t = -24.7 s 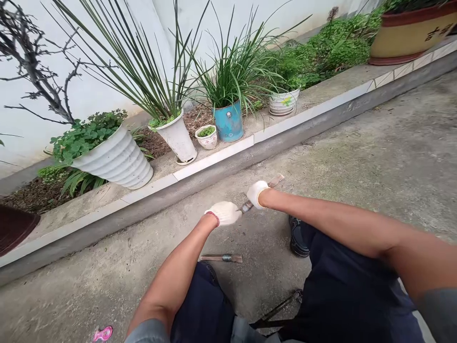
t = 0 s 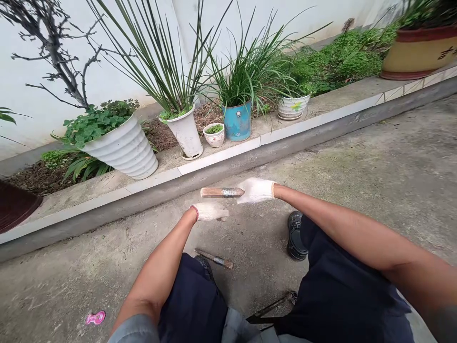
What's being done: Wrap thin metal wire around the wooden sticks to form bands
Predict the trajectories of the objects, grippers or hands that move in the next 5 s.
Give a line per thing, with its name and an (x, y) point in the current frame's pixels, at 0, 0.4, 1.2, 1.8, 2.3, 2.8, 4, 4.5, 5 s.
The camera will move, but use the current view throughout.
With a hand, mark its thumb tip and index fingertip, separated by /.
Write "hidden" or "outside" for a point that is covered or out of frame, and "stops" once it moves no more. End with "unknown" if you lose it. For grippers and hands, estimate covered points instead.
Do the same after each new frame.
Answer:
wooden stick with silver wire band: (239, 192) (252, 214) (244, 209) (248, 192) (242, 197) (253, 195) (241, 185) (242, 187) (242, 189)
thin metal wire: hidden hidden hidden hidden hidden hidden (234, 193) (239, 219) (239, 200)
right hand: (238, 204)/(245, 200) (256, 224)/(254, 219) (250, 222)/(252, 217) (252, 200)/(249, 197) (243, 211)/(247, 207) (253, 201)/(250, 198) (242, 193)/(244, 190) unknown

